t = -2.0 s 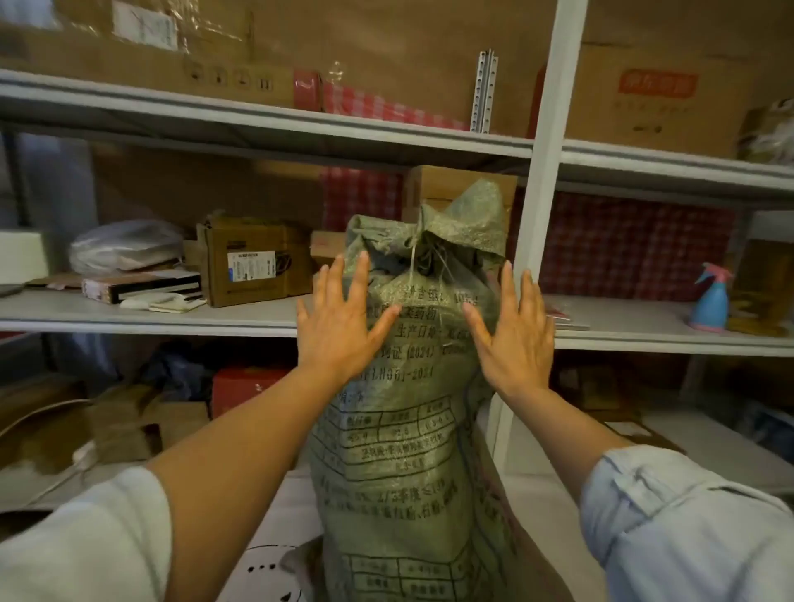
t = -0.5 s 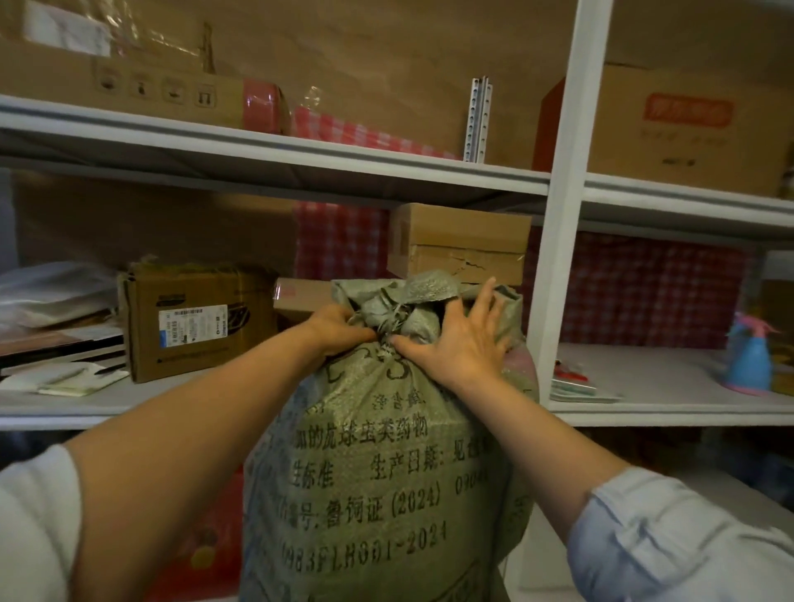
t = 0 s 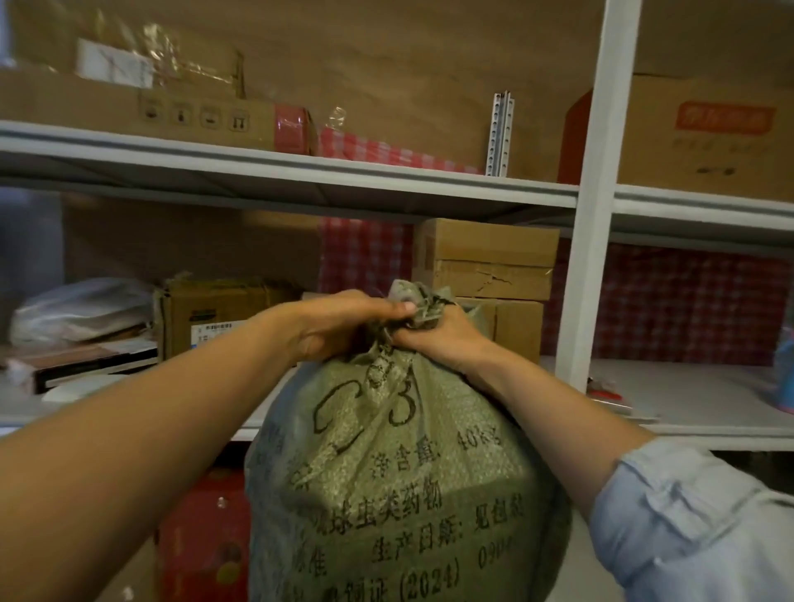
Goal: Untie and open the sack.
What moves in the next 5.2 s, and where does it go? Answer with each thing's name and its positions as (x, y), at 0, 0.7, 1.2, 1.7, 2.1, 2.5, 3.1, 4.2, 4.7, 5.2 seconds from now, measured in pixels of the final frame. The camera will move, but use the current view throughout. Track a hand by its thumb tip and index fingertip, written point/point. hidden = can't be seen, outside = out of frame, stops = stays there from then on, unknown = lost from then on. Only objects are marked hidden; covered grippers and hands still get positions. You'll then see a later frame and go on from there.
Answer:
green woven sack with printed text: (399, 496) (391, 533) (394, 580) outside (302, 515) outside outside outside outside outside
left hand: (414, 316)/(417, 323) (395, 355)/(396, 343) (382, 353)/(372, 366) (268, 386)/(258, 368) (235, 325)/(260, 357) (328, 399)/(319, 399) (424, 463)/(406, 453) outside/(306, 583) outside outside
right hand: (384, 335)/(384, 324) (353, 392)/(360, 343) (366, 378)/(367, 353) (339, 357)/(350, 337) (451, 167)/(485, 176) (457, 350)/(473, 352) (465, 439)/(488, 428) (557, 590)/(568, 569) outside outside

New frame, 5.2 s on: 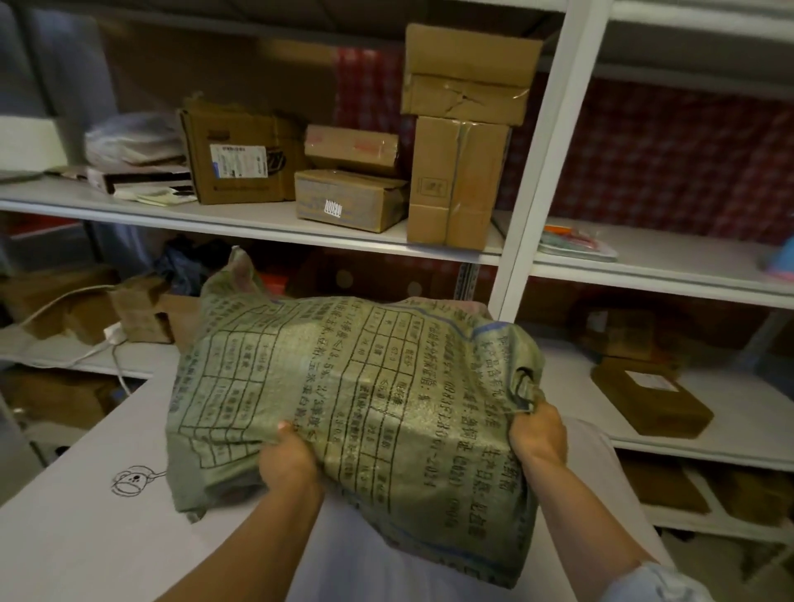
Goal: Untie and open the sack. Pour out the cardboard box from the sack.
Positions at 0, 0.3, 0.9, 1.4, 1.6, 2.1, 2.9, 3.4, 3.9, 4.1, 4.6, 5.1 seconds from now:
green woven sack with printed text: (360, 410) (329, 377) (336, 322) (357, 345) (351, 340) (346, 336) (338, 351) (350, 322) (332, 325) (332, 321) (337, 324) (343, 289)
left hand: (283, 418)/(292, 437) (304, 318)/(321, 331) (350, 361)/(344, 372) (374, 379)/(361, 393) (374, 375)/(359, 388) (378, 384)/(361, 391) (280, 257)/(220, 255) (280, 227)/(226, 207) (265, 216)/(194, 193) (284, 220)/(240, 174) (316, 196)/(270, 182) (286, 112)/(283, 120)
right hand: (527, 409)/(522, 402) (526, 429)/(518, 429) unknown

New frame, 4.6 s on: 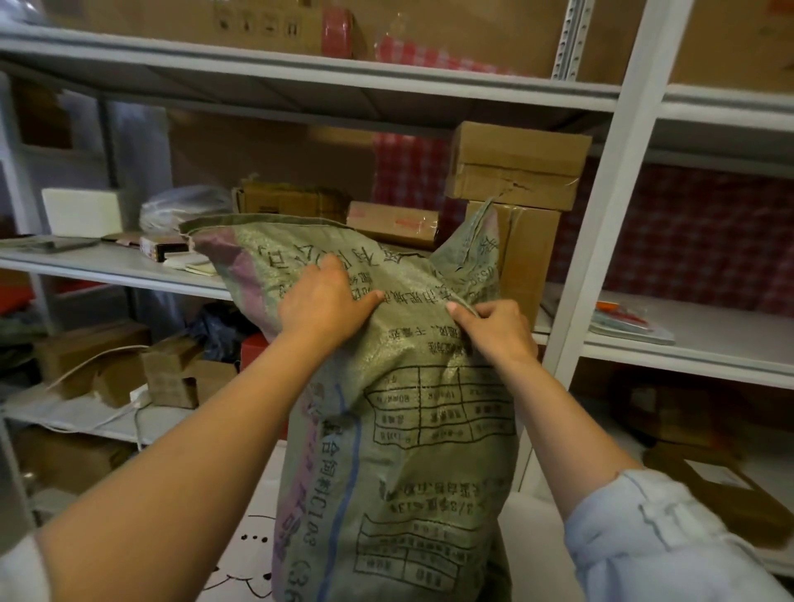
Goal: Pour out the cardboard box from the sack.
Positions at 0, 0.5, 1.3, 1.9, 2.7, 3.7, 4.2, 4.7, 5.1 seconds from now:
green woven sack with printed text: (397, 422) (405, 383) (387, 428) (347, 444) (394, 462) (422, 394) (455, 361) (431, 418) (410, 428)
left hand: (382, 287)/(334, 270) (358, 207)/(353, 213) (396, 300)/(367, 278) (346, 310)/(335, 265) (420, 289)/(391, 232) (300, 209)/(287, 203) (346, 156)/(342, 152) (408, 251)/(341, 224) (361, 303)/(308, 259)
right hand: (444, 296)/(459, 322) (460, 235)/(463, 233) (430, 285)/(493, 268) (407, 282)/(410, 282) (427, 303)/(436, 312) (480, 267)/(476, 270) (540, 221)/(530, 216) (467, 274)/(483, 273) (419, 321)/(472, 300)

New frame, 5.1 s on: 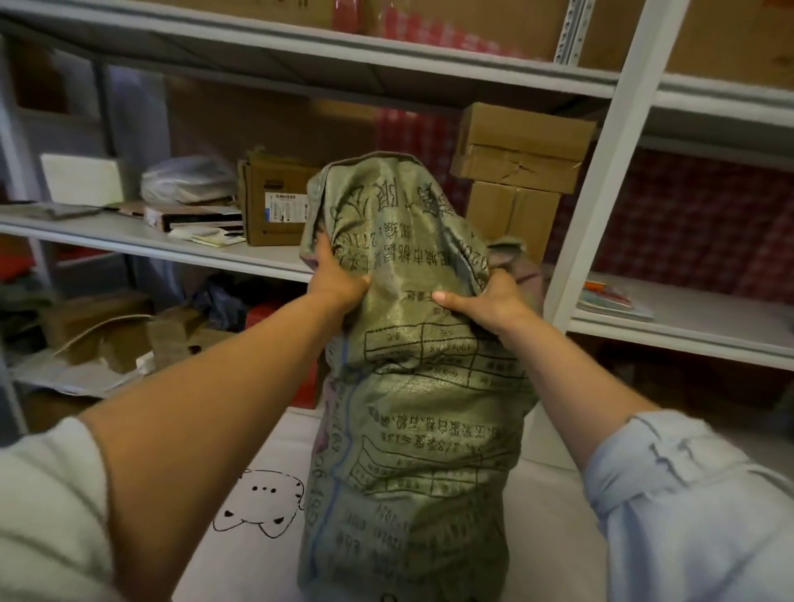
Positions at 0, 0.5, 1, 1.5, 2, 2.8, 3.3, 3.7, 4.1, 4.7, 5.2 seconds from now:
green woven sack with printed text: (416, 385) (442, 331) (452, 334) (430, 375) (437, 370) (416, 367) (445, 357) (452, 331) (441, 380) (439, 374) (436, 372)
left hand: (374, 272)/(324, 231) (363, 211)/(379, 187) (362, 210)/(381, 189) (412, 255)/(355, 238) (410, 271)/(390, 270) (396, 250)/(376, 236) (456, 290)/(436, 215) (398, 238)/(405, 221) (416, 310)/(406, 282) (467, 343)/(480, 260) (435, 301)/(443, 272)
right hand: (426, 290)/(473, 273) (514, 200)/(526, 200) (512, 199)/(525, 196) (457, 263)/(480, 250) (445, 328)/(483, 263) (410, 301)/(474, 207) (487, 258)/(486, 241) (488, 230)/(489, 198) (446, 365)/(471, 273) (465, 355)/(518, 278) (518, 334)/(524, 307)

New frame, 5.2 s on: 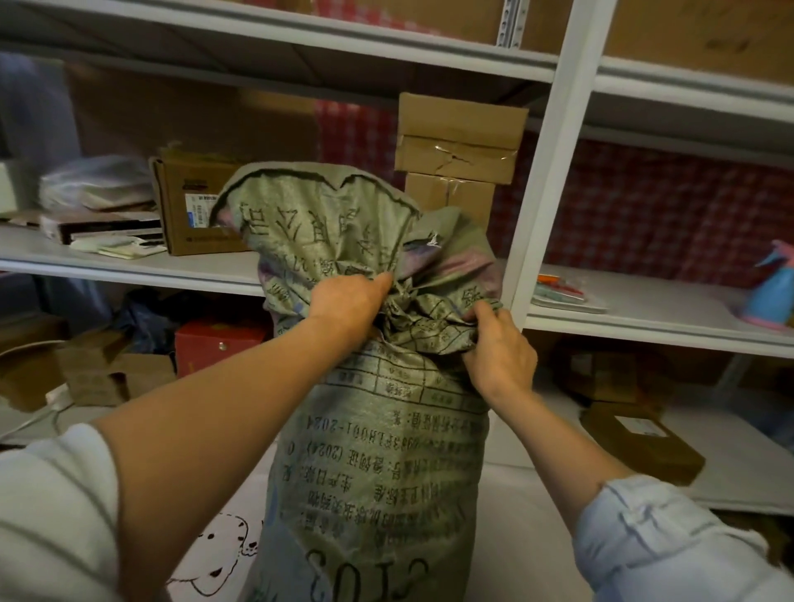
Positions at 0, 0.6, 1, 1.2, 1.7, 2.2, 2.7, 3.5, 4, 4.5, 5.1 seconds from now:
green woven sack with printed text: (378, 391) (375, 386) (372, 402) (369, 394) (368, 359) (343, 301) (369, 308) (367, 354) (379, 319) (384, 295) (389, 301)
left hand: (372, 310)/(380, 276) (397, 329)/(397, 268) (409, 319)/(395, 226) (405, 309)/(393, 253) (393, 280)/(375, 250) (374, 165)/(372, 150) (379, 154)/(385, 144) (383, 215)/(378, 202) (364, 214)/(326, 117) (318, 179)/(253, 188) (323, 166)/(316, 164)
right hand: (468, 341)/(472, 310) (436, 297)/(451, 246) (438, 288)/(473, 252) (419, 284)/(455, 261) (433, 276)/(446, 263) (442, 206)/(438, 193) (446, 207)/(448, 201) (369, 262)/(423, 210) (415, 221)/(428, 223) (428, 192)/(434, 188) (429, 208)/(459, 207)

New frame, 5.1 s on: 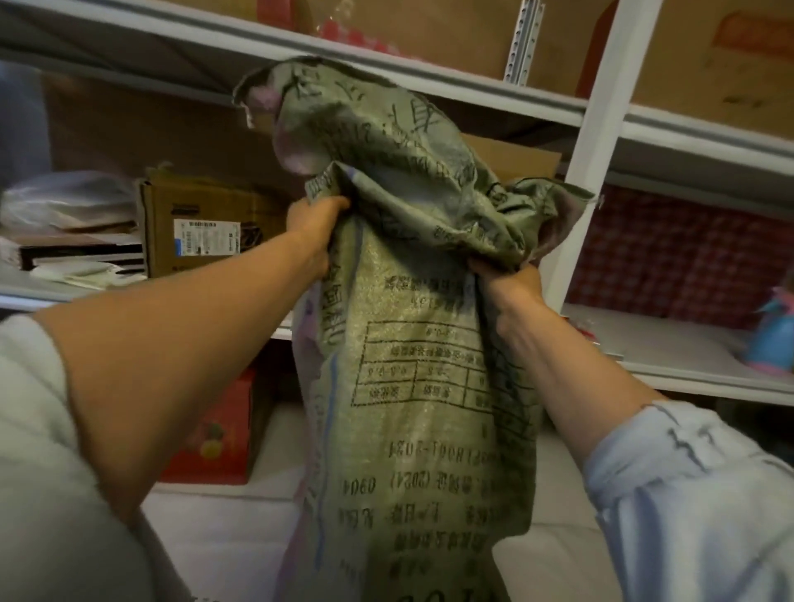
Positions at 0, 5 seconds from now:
green woven sack with printed text: (416, 354) (419, 287)
left hand: (350, 202)/(337, 198) (419, 161)/(399, 148)

